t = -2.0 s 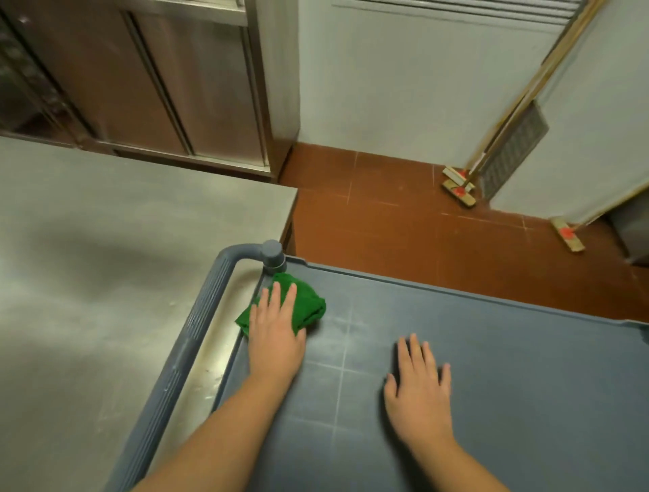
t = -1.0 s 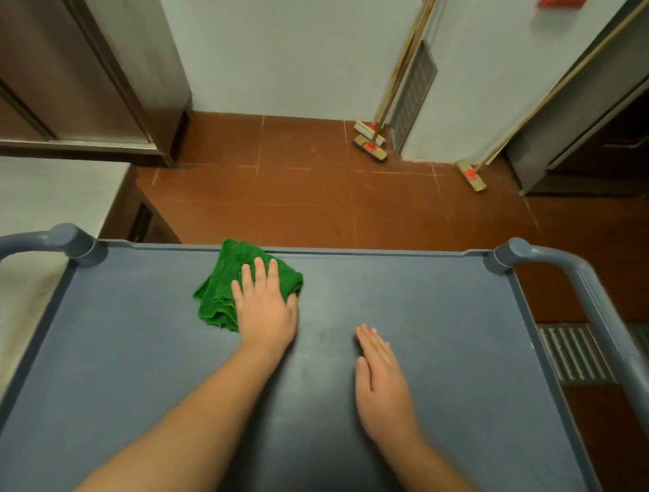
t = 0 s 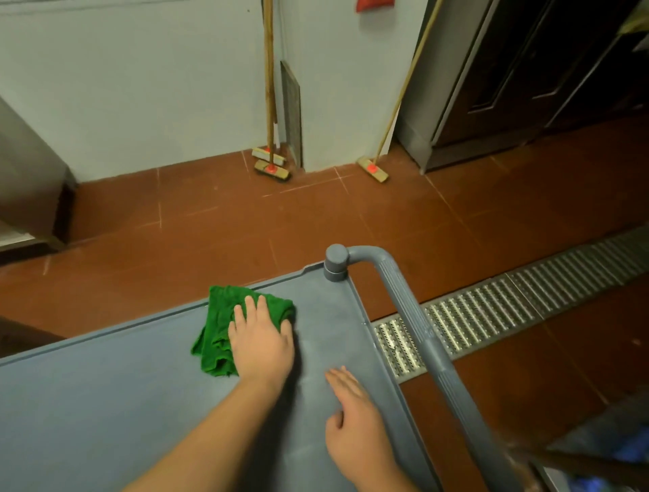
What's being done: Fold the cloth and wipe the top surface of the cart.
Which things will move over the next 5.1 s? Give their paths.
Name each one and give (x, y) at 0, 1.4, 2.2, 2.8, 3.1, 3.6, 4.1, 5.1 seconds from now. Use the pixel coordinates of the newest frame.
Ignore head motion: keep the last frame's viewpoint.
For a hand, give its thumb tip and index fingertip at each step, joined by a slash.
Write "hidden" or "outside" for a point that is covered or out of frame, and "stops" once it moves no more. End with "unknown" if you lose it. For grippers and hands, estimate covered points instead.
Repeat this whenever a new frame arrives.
green cloth: (238, 325) (346, 349) (389, 443) (403, 485) outside outside outside outside
left hand: (285, 322)/(260, 299) (378, 393)/(381, 350) outside/(427, 452) outside outside outside outside outside
right hand: (343, 413)/(326, 373) outside/(364, 427) outside/(365, 481) outside outside outside outside outside

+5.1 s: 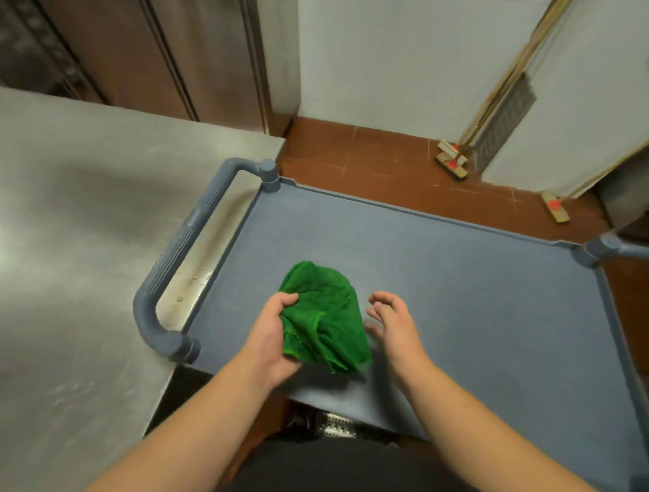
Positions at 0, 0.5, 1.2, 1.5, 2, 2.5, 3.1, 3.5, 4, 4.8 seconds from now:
green cloth: (322, 317) (352, 357) (237, 319) (262, 322) (227, 318) (206, 357) (220, 365) (236, 342) (338, 390) (575, 460)
left hand: (301, 298)/(326, 296) (334, 353)/(334, 330) (229, 363)/(227, 304) (204, 341)/(215, 312) (138, 304)/(161, 289) (163, 360)/(172, 330) (166, 359)/(170, 313) (160, 349)/(185, 323) (242, 359)/(265, 336) (493, 391)/(509, 373)
right hand: (371, 307)/(366, 299) (378, 368)/(345, 353) (223, 315)/(233, 312) (256, 317)/(262, 305) (237, 338)/(236, 321) (212, 375)/(215, 354) (236, 355)/(220, 354) (256, 358)/(241, 346) (354, 398)/(337, 381) (610, 467)/(579, 453)

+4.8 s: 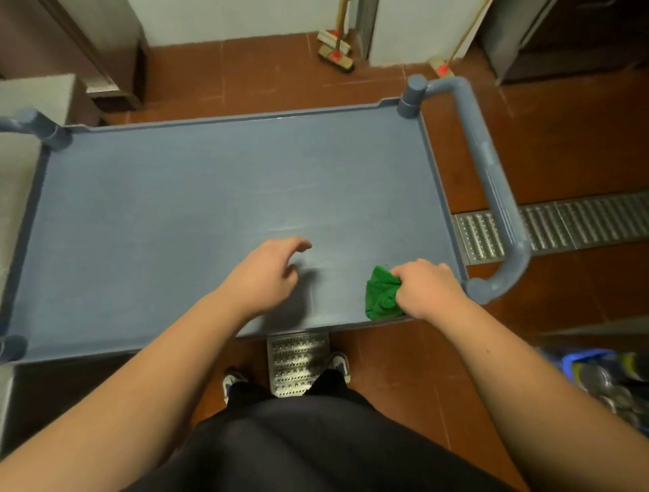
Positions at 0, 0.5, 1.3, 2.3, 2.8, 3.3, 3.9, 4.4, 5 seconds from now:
green cloth: (383, 294) (389, 248) (329, 181) (336, 121) (286, 121) (222, 126) (104, 137) (180, 124) (342, 105)
left hand: (291, 265)/(307, 243) (343, 255)/(357, 240) (262, 182)/(271, 151) (244, 145)/(261, 131) (233, 148)/(252, 133) (182, 151)/(198, 136) (80, 170)/(100, 158) (137, 150)/(152, 135) (248, 133)/(262, 122)
right hand: (406, 289)/(388, 288) (391, 271)/(393, 251) (334, 201)/(331, 176) (346, 135)/(342, 104) (289, 129)/(285, 110) (225, 133)/(217, 118) (109, 140)/(99, 130) (186, 125)/(176, 116) (351, 111)/(349, 98)

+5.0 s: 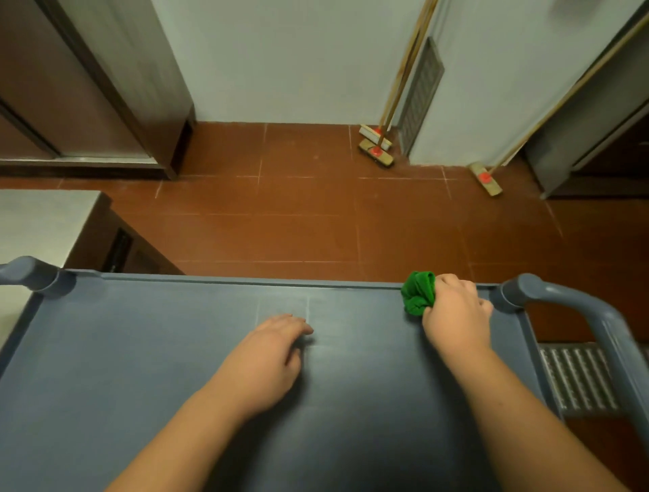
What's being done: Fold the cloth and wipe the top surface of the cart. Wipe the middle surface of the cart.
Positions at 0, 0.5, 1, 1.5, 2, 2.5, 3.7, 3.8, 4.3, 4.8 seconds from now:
green cloth: (419, 293) (332, 299) (136, 292) (46, 299) (41, 480) outside outside outside outside outside
left hand: (294, 344)/(315, 323) (211, 367)/(237, 341) (15, 387)/(43, 359) outside outside outside outside outside outside outside
right hand: (431, 306)/(430, 287) (332, 311)/(330, 289) (136, 301)/(136, 281) (61, 320)/(51, 291) (46, 477)/(24, 445) outside unknown

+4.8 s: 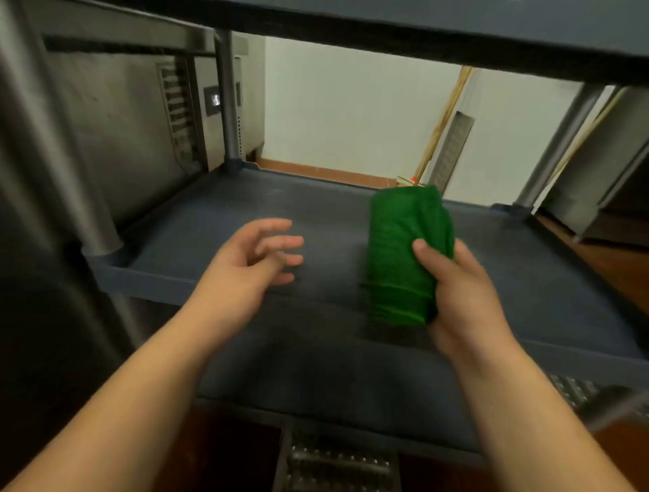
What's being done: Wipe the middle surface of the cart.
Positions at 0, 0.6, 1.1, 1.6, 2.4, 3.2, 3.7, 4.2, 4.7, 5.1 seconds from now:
green cloth: (408, 254) (541, 268) (646, 287) (599, 301) (402, 269) (183, 234) (175, 231) (363, 263) (560, 297) (595, 300)
left hand: (283, 257)/(291, 229) (276, 269)/(267, 252) unknown
right hand: (415, 247)/(411, 231) (550, 261)/(553, 243) (644, 276)/outside (601, 296)/(619, 298) (404, 260)/(420, 264) (183, 222)/(204, 227) (174, 233)/(192, 224) (368, 265)/(381, 257) (563, 299)/(581, 290) (608, 304)/(616, 294)

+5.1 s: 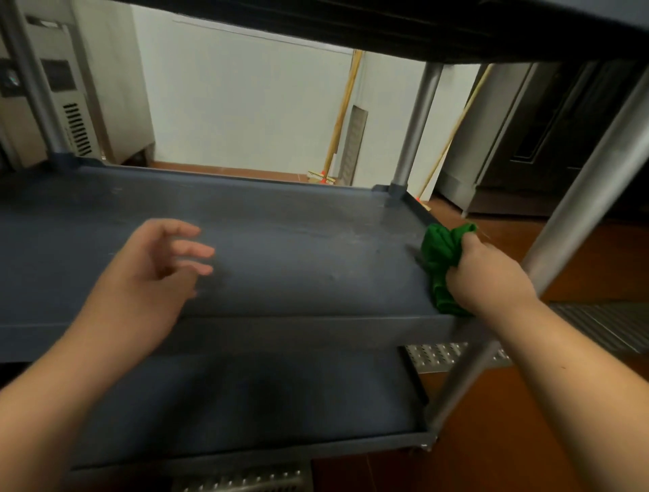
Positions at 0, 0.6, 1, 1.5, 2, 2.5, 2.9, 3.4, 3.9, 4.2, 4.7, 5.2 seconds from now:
green cloth: (443, 262) (360, 253) (262, 247) (111, 243) outside outside (56, 245) (302, 248) (453, 253) (478, 257) (465, 251) (470, 243)
left hand: (185, 267)/(197, 237) (27, 267)/(13, 231) outside outside outside outside outside (169, 258)/(175, 225) (301, 251)/(310, 225) (311, 267)/(317, 241) (264, 259)/(278, 231) (264, 254)/(272, 225)
right hand: (453, 264)/(459, 253) (363, 262)/(371, 247) (260, 254)/(273, 238) (109, 251)/(128, 233) outside outside (55, 249)/(75, 212) (304, 252)/(314, 232) (458, 257)/(468, 228) (478, 261)/(487, 238) (468, 255)/(474, 239) (475, 246)/(478, 234)

